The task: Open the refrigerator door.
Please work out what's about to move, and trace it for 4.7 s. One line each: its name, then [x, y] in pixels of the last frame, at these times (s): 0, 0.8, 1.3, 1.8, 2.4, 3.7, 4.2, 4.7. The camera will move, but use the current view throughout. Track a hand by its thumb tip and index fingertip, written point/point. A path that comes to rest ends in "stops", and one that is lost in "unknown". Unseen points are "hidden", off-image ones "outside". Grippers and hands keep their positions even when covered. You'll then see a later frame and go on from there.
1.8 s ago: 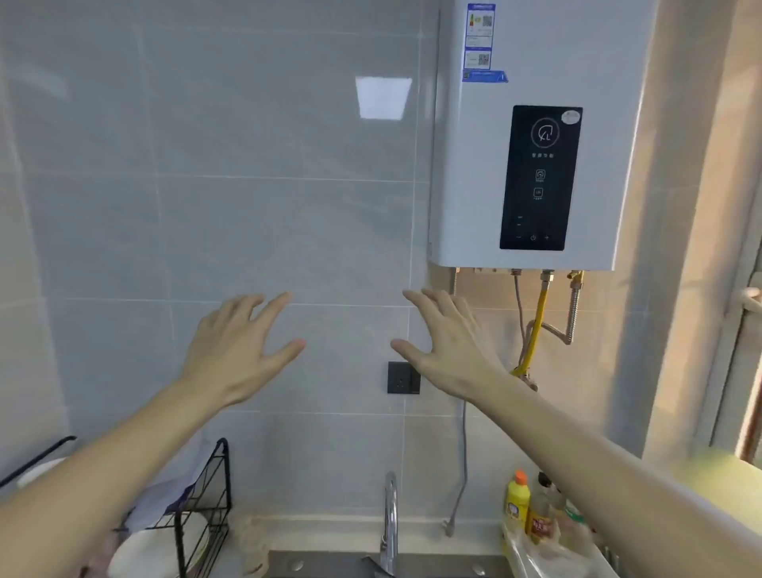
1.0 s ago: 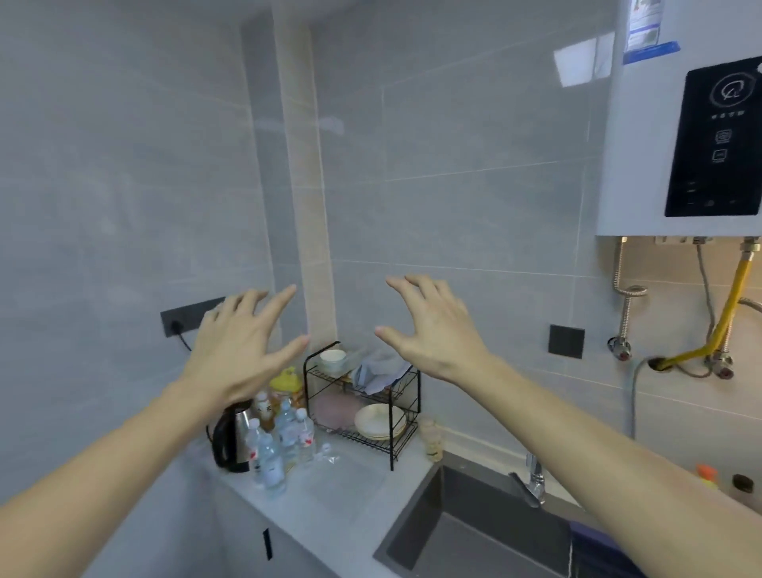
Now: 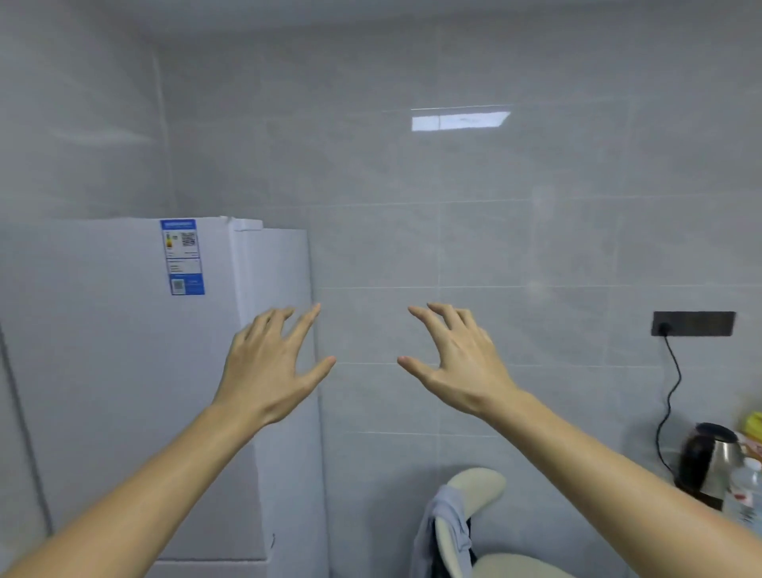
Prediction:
white upper refrigerator door: [131, 387] [131, 387] [131, 387] [105, 352] [106, 362] outside [62, 562] [234, 493]
left hand: [330, 354]/[313, 303] [86, 353]/[58, 314] outside [29, 369]/[13, 360] [24, 368]/[6, 373] outside outside outside/[338, 526]
right hand: [400, 352]/[413, 303] [112, 341]/[115, 295] outside [2, 332]/outside outside/[1, 343] outside [14, 512]/[32, 458] [292, 430]/[282, 380]

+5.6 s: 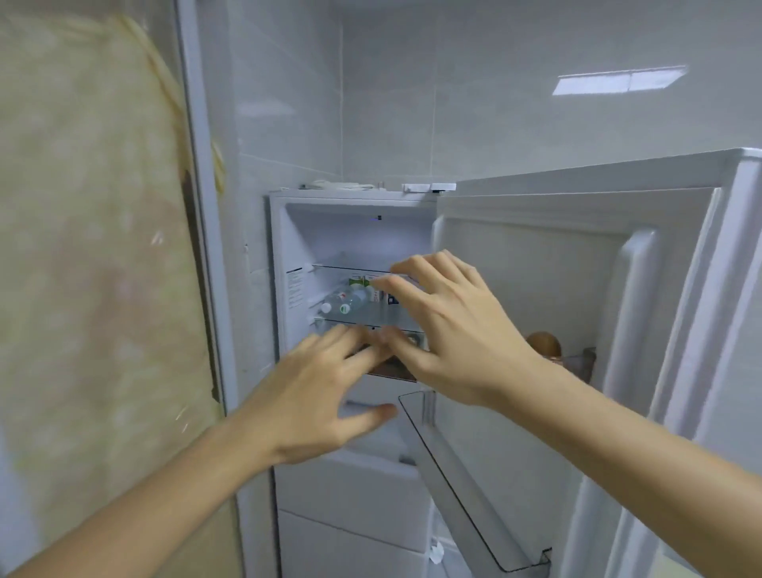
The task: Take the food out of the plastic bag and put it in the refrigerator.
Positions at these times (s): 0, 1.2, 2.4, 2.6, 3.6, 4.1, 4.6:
right hand: [390, 325]/[384, 287] outside unknown

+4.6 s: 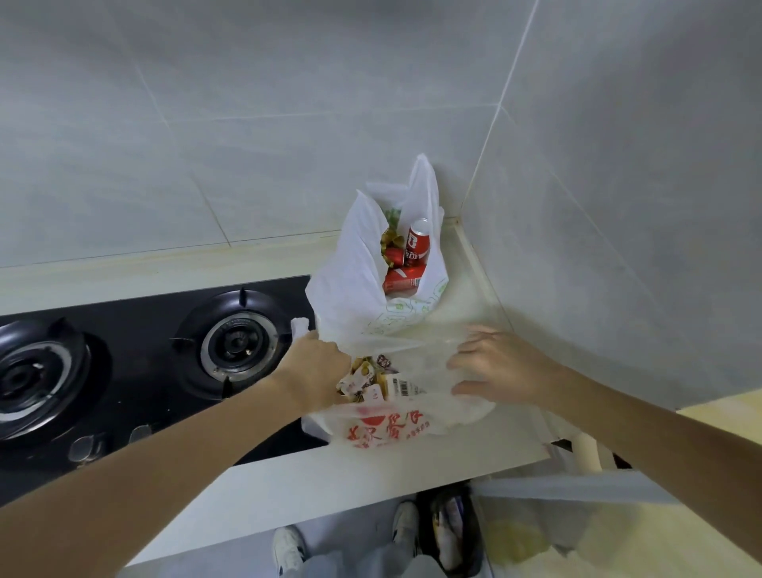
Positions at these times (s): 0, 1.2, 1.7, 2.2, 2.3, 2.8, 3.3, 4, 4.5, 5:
clear plastic bag with red print: [399, 393] [380, 391] [383, 394] [388, 399] [391, 391] [392, 389] [390, 394] [390, 383] [396, 388] [396, 388]
cream coconut snack packet: [402, 387] [402, 387] [402, 387] [402, 387] [402, 387] [402, 387] [402, 387] [402, 387] [438, 362] [428, 351]
left hand: [346, 388]/[322, 380] [327, 370]/[333, 361] [331, 390]/[309, 383] [343, 407]/[347, 348] [350, 394]/[352, 334] [340, 387]/[341, 370] [336, 407]/[329, 376] [343, 390]/[348, 352] [374, 387]/[381, 367] [375, 351]/[370, 353]
right hand: [455, 391]/[458, 371] [436, 371]/[418, 365] [443, 408]/[444, 378] [454, 420]/[433, 351] [453, 406]/[440, 332] [458, 383]/[450, 380] [454, 421]/[450, 372] [468, 380]/[448, 346] [396, 383]/[382, 352] [420, 347]/[427, 336]

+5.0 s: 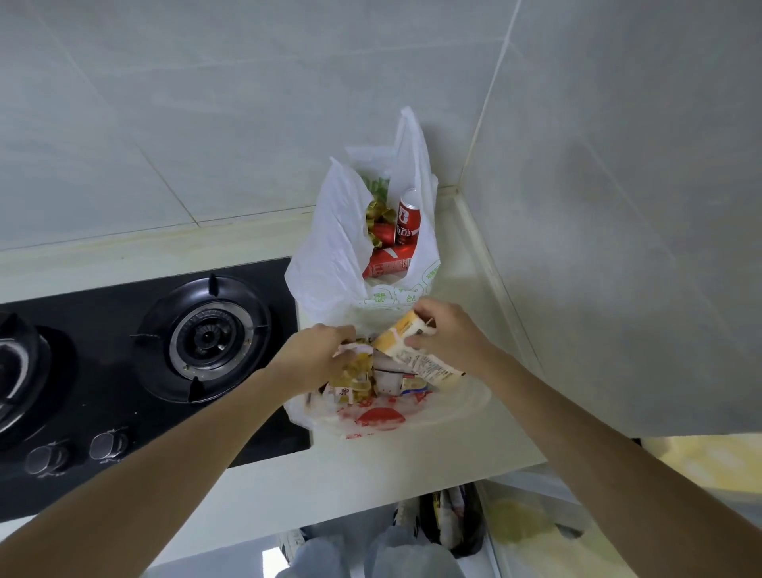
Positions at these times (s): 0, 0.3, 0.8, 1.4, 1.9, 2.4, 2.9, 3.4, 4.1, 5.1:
cream coconut snack packet: [417, 350] [462, 324] [581, 471] hidden hidden hidden hidden hidden hidden hidden
small yellow snack packet: [354, 367] [373, 313] [458, 370] hidden hidden hidden hidden hidden hidden hidden
left hand: [356, 349]/[350, 352] [381, 289]/[374, 293] [480, 322]/[499, 308] unknown
right hand: [408, 344]/[416, 332] [443, 292]/[447, 283] [616, 402]/[613, 390] unknown

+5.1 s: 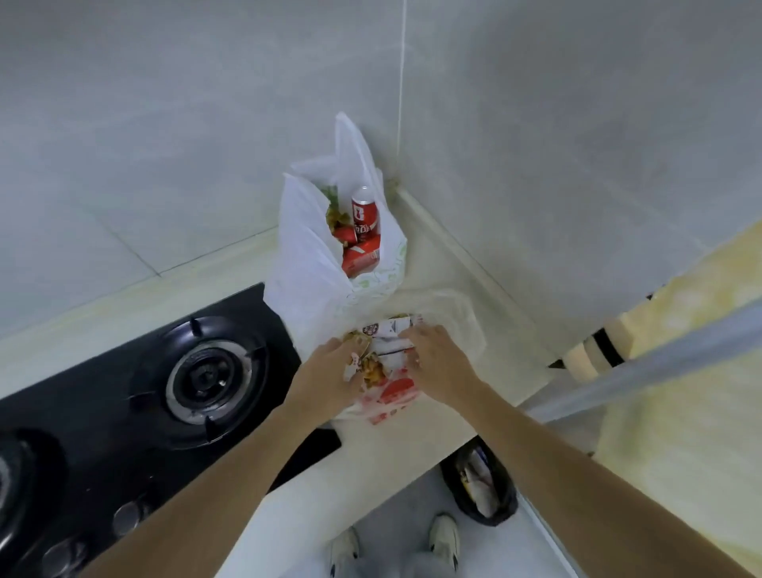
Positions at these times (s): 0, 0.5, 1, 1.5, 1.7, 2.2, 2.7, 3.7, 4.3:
small nut snack packet: [367, 367] [369, 369] [371, 337] [567, 309] outside hidden hidden hidden hidden
white wrapped snack bar: [391, 328] [381, 338] [412, 313] [705, 352] outside hidden hidden hidden hidden
left hand: [360, 372]/[362, 346] [360, 370]/[358, 356] [363, 320]/[368, 321] [607, 280]/[583, 297] outside unknown
right hand: [413, 357]/[404, 338] [406, 355]/[395, 336] [415, 312]/[424, 320] [752, 337]/outside unknown

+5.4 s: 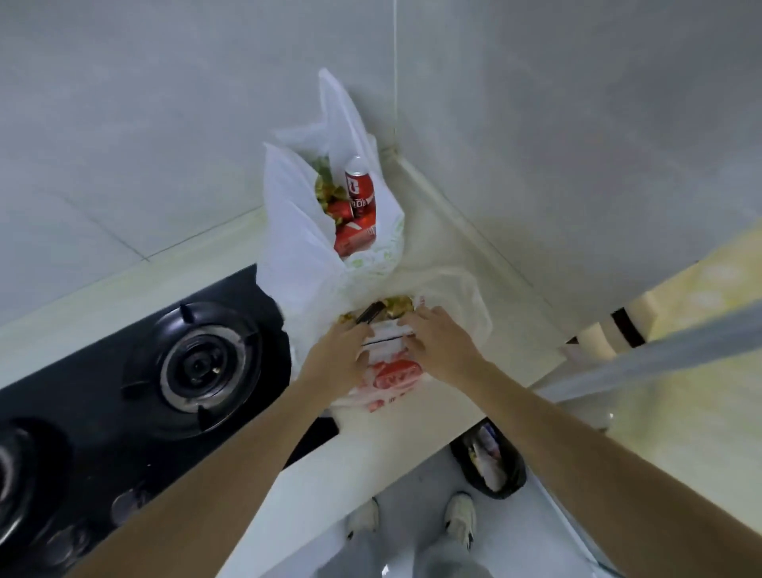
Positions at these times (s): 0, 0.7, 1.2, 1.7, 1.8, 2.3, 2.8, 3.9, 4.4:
white wrapped snack bar: [386, 334] [386, 334] [362, 309] [460, 206] [588, 164] hidden hidden hidden hidden
white snack bar with colored end: [387, 350] [387, 350] [394, 326] [552, 253] outside hidden hidden hidden hidden
left hand: [364, 351]/[369, 338] [371, 358]/[370, 340] [370, 319]/[355, 323] [489, 209]/[470, 196] [628, 174]/[625, 147] unknown
right hand: [410, 339]/[402, 324] [421, 353]/[420, 329] [413, 333]/[414, 327] [557, 271]/[571, 271] [731, 284]/[754, 284] unknown

